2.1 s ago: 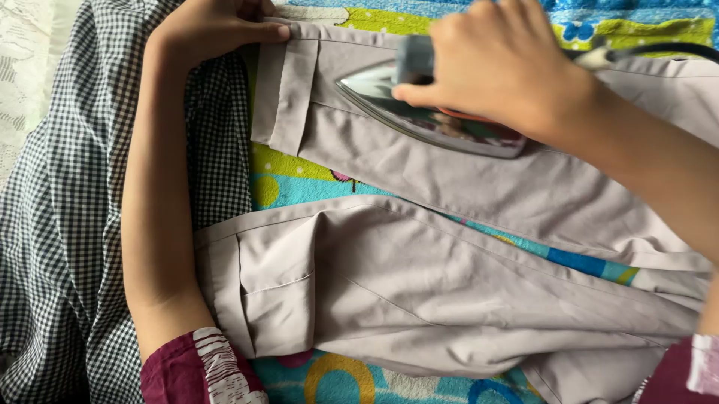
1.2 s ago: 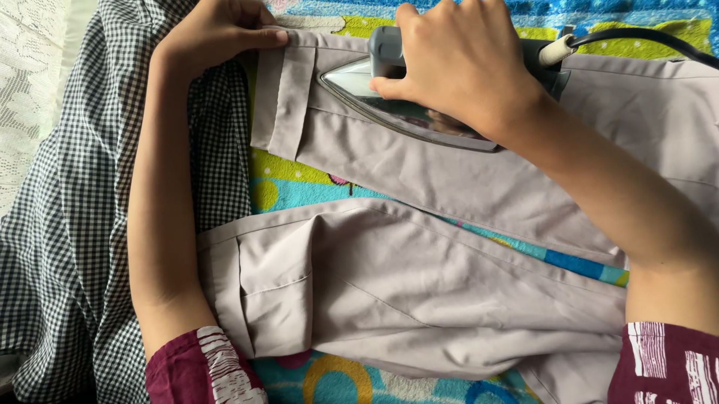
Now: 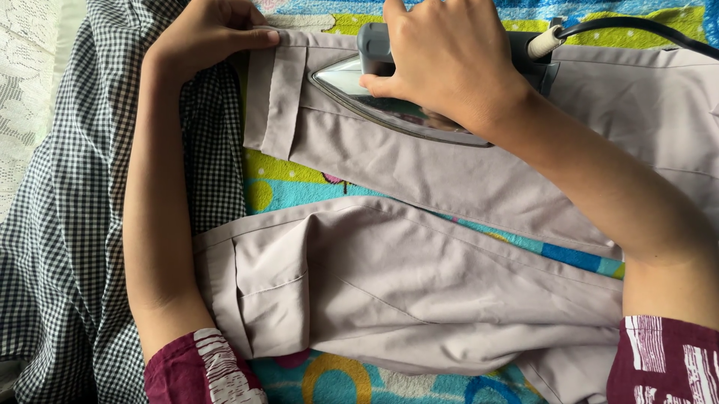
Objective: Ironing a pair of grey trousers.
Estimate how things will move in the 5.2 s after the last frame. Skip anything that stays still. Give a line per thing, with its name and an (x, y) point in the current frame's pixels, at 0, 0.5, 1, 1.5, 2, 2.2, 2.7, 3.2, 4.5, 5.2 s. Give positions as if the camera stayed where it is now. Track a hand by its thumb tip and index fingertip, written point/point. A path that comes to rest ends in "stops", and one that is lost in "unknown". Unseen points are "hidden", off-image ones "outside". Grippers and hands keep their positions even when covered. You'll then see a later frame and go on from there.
grey and chrome corded clothes iron: (436, 83) (435, 83) (434, 85) (491, 107) (511, 111) (466, 93) (431, 76) stops
right hand: (365, 79)/(414, 26) (366, 78)/(410, 29) (364, 82)/(413, 40) (424, 108)/(475, 62) (444, 110)/(490, 66) (397, 92)/(446, 48) (360, 73)/(412, 16) (360, 72)/(413, 19) (357, 72)/(413, 15) (361, 71)/(412, 24)

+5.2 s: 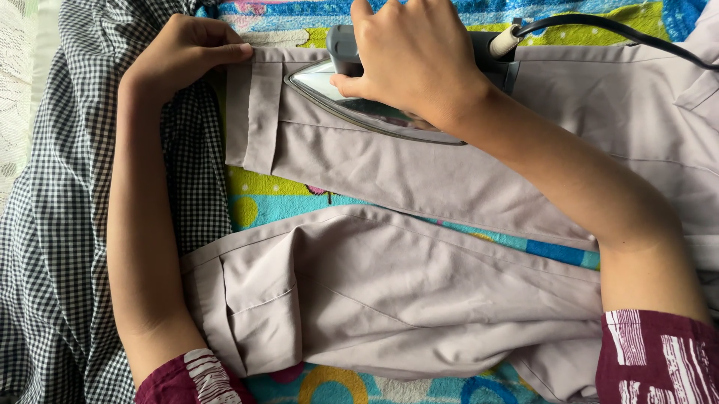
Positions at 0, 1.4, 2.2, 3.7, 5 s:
right hand: (336, 79)/(381, 31) (335, 78)/(377, 18) (332, 80)/(372, 17) (331, 84)/(378, 32) (331, 83)/(377, 31)

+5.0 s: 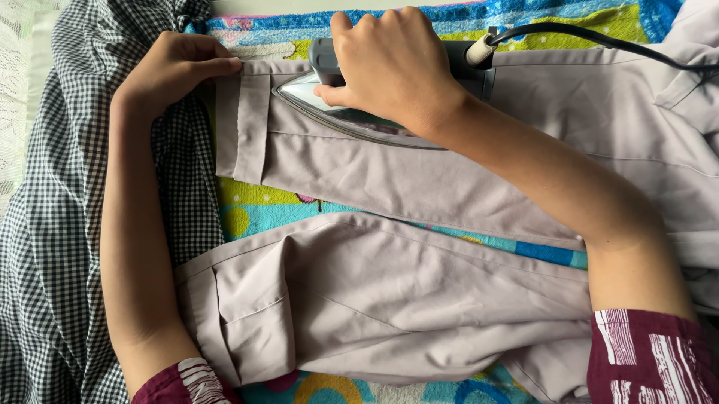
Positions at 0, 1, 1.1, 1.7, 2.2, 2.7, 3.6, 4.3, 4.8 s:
grey and chrome corded clothes iron: (385, 92) (434, 103) (468, 114) (416, 107) (472, 122) (428, 113) (392, 109) (457, 121) (411, 111)
left hand: (236, 66)/(236, 70) (236, 67)/(236, 72) (237, 68)/(234, 75) (239, 69)/(232, 76) (241, 68)/(238, 76) (237, 70)/(232, 76) (246, 78)/(238, 77) (245, 77)/(238, 78) (242, 76)/(232, 84)
right hand: (318, 94)/(361, 42) (367, 111)/(409, 69) (400, 122)/(440, 82) (349, 117)/(388, 70) (405, 132)/(445, 91) (361, 124)/(395, 84) (325, 116)/(368, 70) (391, 128)/(427, 87) (346, 113)/(376, 73)

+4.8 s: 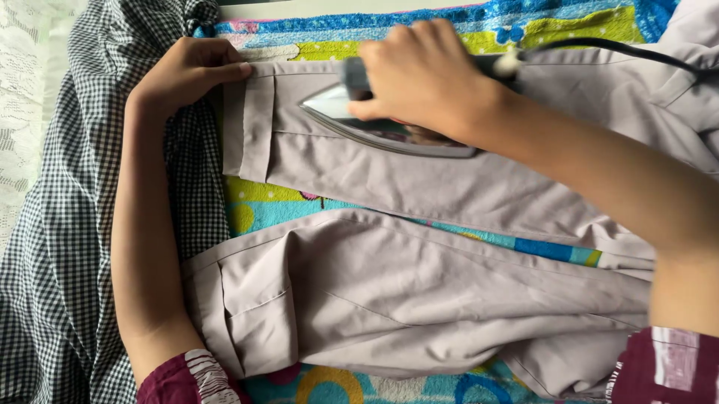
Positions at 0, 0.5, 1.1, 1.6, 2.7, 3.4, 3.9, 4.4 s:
grey and chrome corded clothes iron: (416, 103) (478, 125) (402, 102) (477, 136) (461, 161) (448, 134) (373, 92) (373, 85)
left hand: (246, 69)/(237, 77) (256, 70)/(238, 57) (242, 155)/(227, 125) (246, 155)/(233, 130) (242, 155)/(230, 130) (237, 152)/(224, 128) (368, 186)/(370, 171) (378, 192)/(402, 166)
right hand: (351, 106)/(381, 65) (412, 136)/(444, 97) (336, 113)/(377, 67) (421, 156)/(452, 107) (400, 190)/(437, 143) (389, 145)/(428, 97) (310, 91)/(338, 46) (305, 83)/(342, 38)

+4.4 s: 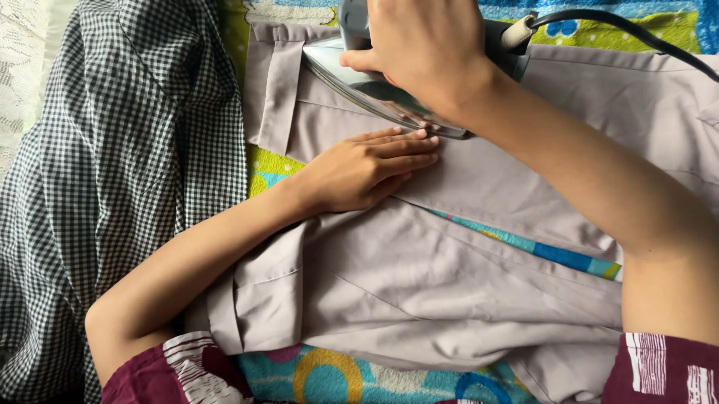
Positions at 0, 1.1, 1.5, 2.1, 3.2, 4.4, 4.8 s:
grey and chrome corded clothes iron: (416, 68) (447, 77) (522, 109) (526, 107) (524, 113) (428, 76) (550, 116)
left hand: (407, 181)/(435, 157) (405, 184)/(430, 165) (405, 184)/(427, 167) (313, 66)/(309, 57) (267, 35)/(270, 30) (266, 30)/(268, 24) (271, 34)/(272, 28)
right hand: (344, 58)/(391, 14) (383, 69)/(429, 23) (461, 100)/(515, 61) (458, 97)/(511, 56) (454, 111)/(501, 75) (365, 76)/(406, 29) (481, 117)/(526, 81)

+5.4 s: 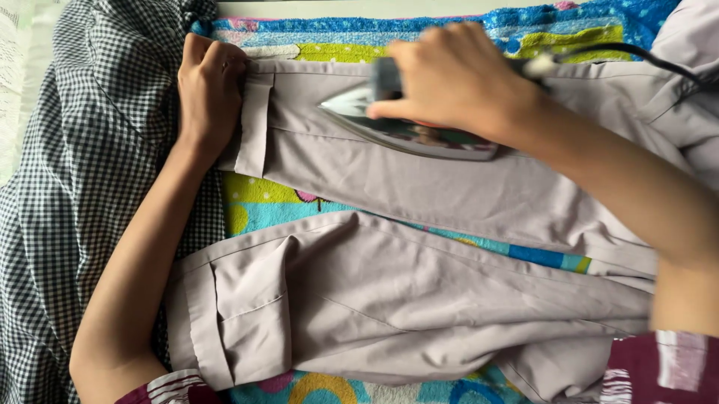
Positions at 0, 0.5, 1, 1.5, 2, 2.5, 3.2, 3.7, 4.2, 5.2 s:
grey and chrome corded clothes iron: (438, 105) (468, 119) (514, 136) (394, 104) (533, 178) (390, 148) (542, 151) (480, 94) (401, 97) (381, 91)
left hand: (235, 68)/(238, 62) (232, 68)/(238, 61) (235, 63)/(238, 60) (232, 64)/(235, 62) (241, 67)/(242, 64) (239, 64)/(241, 62) (328, 128)/(333, 119) (397, 243)/(427, 202) stops
right hand: (373, 112)/(413, 74) (404, 127)/(444, 86) (448, 148)/(480, 97) (333, 112)/(374, 64) (472, 205)/(507, 158) (328, 174)/(363, 128) (485, 171)/(527, 124) (415, 106)/(452, 59) (340, 104)/(374, 59) (321, 92)/(350, 47)

